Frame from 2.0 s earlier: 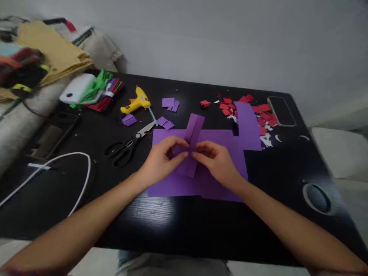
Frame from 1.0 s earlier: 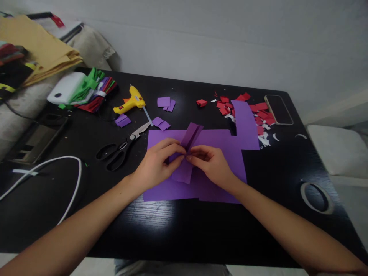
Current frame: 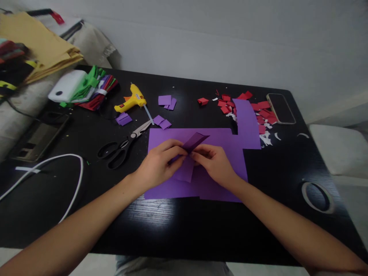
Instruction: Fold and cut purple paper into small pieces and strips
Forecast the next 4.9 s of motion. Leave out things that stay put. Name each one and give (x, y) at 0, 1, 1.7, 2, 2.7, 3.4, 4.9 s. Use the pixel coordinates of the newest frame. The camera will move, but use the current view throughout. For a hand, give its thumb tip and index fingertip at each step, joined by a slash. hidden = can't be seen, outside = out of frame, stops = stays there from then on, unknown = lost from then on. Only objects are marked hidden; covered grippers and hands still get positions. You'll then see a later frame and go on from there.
left hand: (182, 157)/(187, 156) (184, 155)/(187, 148) (186, 152)/(184, 150) (188, 155)/(182, 152) (188, 156)/(186, 153) (186, 156)/(186, 153) (187, 155)/(184, 149)

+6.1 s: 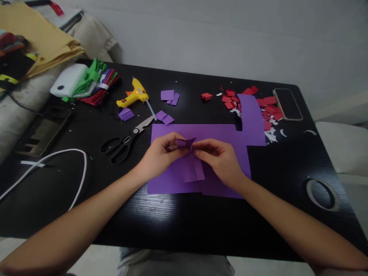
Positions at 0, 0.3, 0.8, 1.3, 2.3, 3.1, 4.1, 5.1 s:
right hand: (193, 152)/(192, 146) (192, 153)/(192, 146) (192, 156)/(189, 144) (192, 155)/(188, 143) (191, 153)/(187, 144) (191, 155)/(190, 148) (192, 151)/(191, 150) (196, 155)/(193, 156)

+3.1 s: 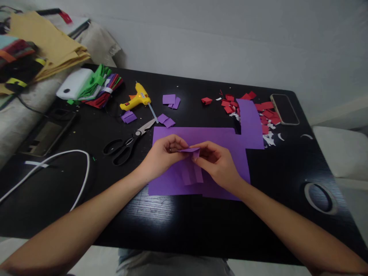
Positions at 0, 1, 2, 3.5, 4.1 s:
creased purple paper strip: (190, 160) (191, 159) (190, 162) (200, 161) (202, 162)
left hand: (189, 155)/(187, 147) (187, 152)/(190, 148) (192, 157)/(190, 155) (191, 156)/(191, 148) (189, 156)/(191, 150)
right hand: (191, 157)/(190, 150) (193, 154)/(191, 152) (197, 157)/(194, 158) (194, 154)/(191, 148) (197, 158)/(194, 152)

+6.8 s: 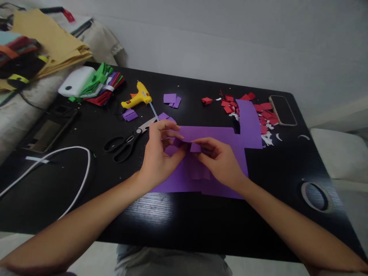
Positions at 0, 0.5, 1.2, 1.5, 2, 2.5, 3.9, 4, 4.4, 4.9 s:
creased purple paper strip: (196, 156) (195, 157) (195, 158) (195, 157) (194, 157) (201, 154) (196, 145) stops
left hand: (184, 145)/(175, 129) (186, 151)/(183, 134) (188, 149)/(188, 141) (187, 149)/(188, 146) (185, 149)/(187, 143) (187, 154)/(194, 145) (189, 148)/(187, 152) (189, 148)/(187, 151) (191, 151)/(191, 152) (191, 149)/(191, 154)
right hand: (194, 154)/(191, 144) (194, 152)/(188, 145) (192, 152)/(189, 147) (193, 153)/(190, 146) (192, 154)/(189, 146) (195, 146)/(193, 144) (204, 146)/(216, 131) (198, 154)/(202, 148) (198, 149)/(196, 149) (199, 152)/(194, 152)

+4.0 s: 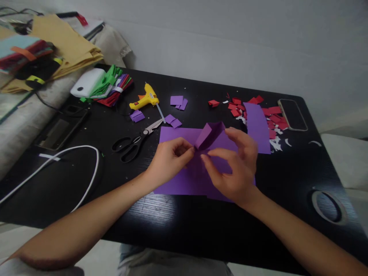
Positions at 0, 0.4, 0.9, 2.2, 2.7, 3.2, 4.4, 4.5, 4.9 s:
creased purple paper strip: (202, 147) (203, 148) (204, 149) (206, 153) (199, 156) (199, 157) (206, 155) stops
left hand: (195, 150)/(193, 154) (197, 154)/(196, 154) (197, 152)/(196, 157) (195, 153)/(196, 145) (188, 152)/(193, 144) (190, 152)/(195, 146) (195, 156)/(198, 149) (196, 157)/(199, 149) (196, 158)/(201, 150)
right hand: (204, 157)/(209, 152) (204, 151)/(202, 152) (205, 155)/(200, 155) (200, 151)/(203, 148) (199, 153)/(200, 145) (196, 156)/(197, 145) (199, 150)/(198, 149) (199, 151)/(198, 147) (199, 152)/(202, 150)

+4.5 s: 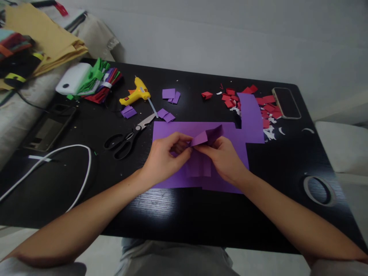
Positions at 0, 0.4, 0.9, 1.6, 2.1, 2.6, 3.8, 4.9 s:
creased purple paper strip: (200, 148) (201, 148) (198, 149) (194, 149) stops
left hand: (190, 150)/(193, 142) (190, 151)/(195, 144) (187, 147)/(189, 141) (184, 145)/(187, 139) (184, 142)/(188, 135) (182, 140)/(190, 139) (192, 146)/(189, 142) (193, 146)/(192, 145)
right hand: (192, 144)/(192, 140) (192, 145)/(196, 143) (192, 144)/(193, 140) (195, 145)/(195, 138) (195, 144)/(198, 136) (206, 142)/(200, 133) (195, 144)/(195, 141) (196, 145)/(196, 143)

